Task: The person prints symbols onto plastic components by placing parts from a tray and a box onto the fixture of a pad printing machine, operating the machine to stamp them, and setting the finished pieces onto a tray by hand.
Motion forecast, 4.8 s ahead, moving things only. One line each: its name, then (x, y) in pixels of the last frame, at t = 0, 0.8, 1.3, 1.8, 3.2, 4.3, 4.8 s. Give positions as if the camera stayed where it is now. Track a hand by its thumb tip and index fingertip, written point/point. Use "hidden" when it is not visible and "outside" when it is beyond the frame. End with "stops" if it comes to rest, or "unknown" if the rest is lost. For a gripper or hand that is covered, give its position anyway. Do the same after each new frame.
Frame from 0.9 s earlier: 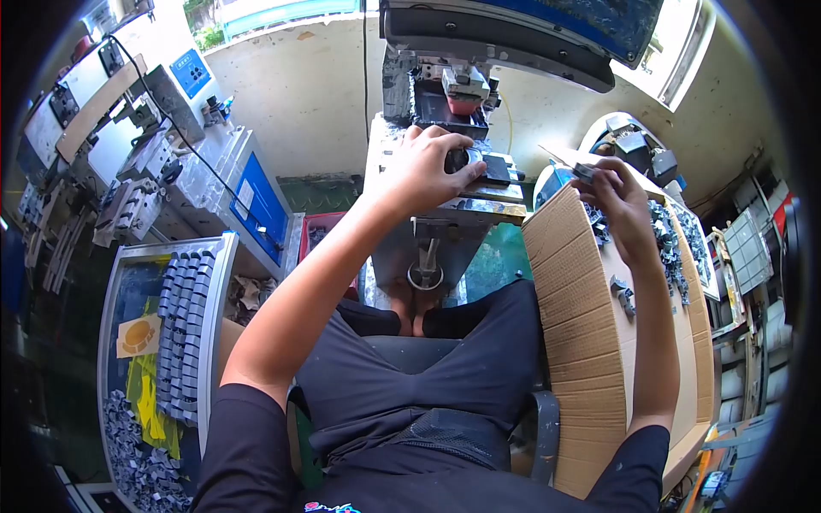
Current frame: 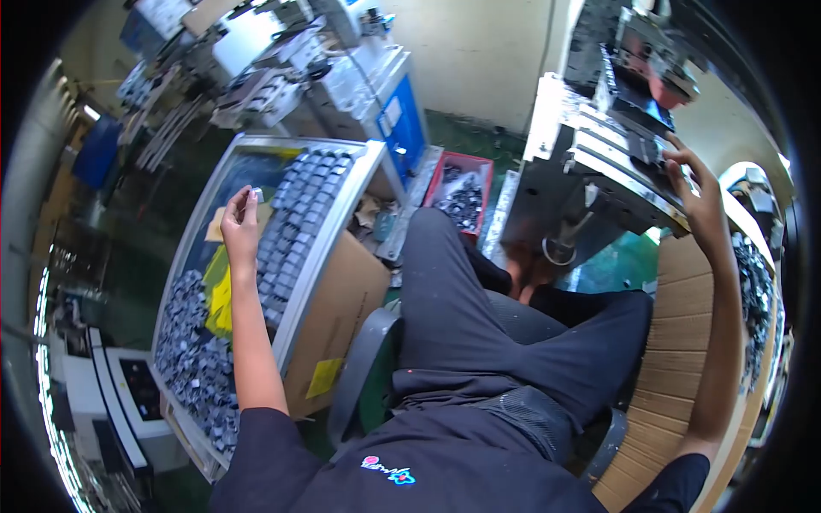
small gray plastic part: (257, 195) (271, 212) (270, 212) hidden hidden hidden hidden
small gray plastic part: (652, 150) (640, 145) (640, 145) (640, 145) (248, 194) (263, 227) (266, 223)
small gray plastic part: hidden hidden (727, 388) (757, 331) (643, 147) stops
left hand: (252, 193)/(250, 188) (273, 215)/(266, 213) (255, 206)/(252, 205) (391, 123)/(391, 113) (245, 194)/(243, 190) (269, 226)/(258, 223) (255, 215)/(248, 215)
right hand: (671, 163)/(667, 160) (747, 353)/(754, 336) (722, 399)/(733, 388) (754, 341)/(759, 322) (702, 191)/(692, 163) (756, 300)/(753, 285) (723, 367)/(727, 351)

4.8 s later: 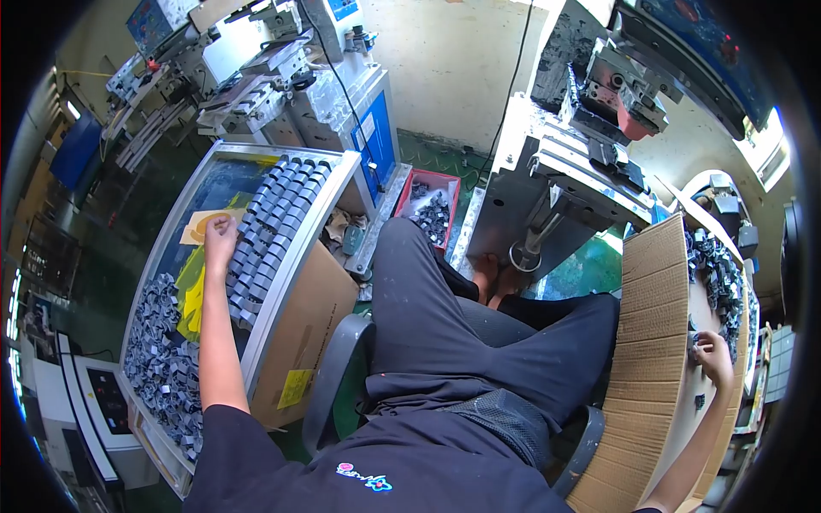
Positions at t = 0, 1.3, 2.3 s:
small gray plastic part: (602, 153) (610, 152) (604, 129)
small gray plastic part: (695, 341) (727, 292) (623, 158)
left hand: (233, 218)/(226, 218) (621, 153)/(613, 137) (617, 128)/(596, 121)
right hand: (697, 353)/(700, 338) (728, 295)/(735, 281) (624, 153)/(622, 152)

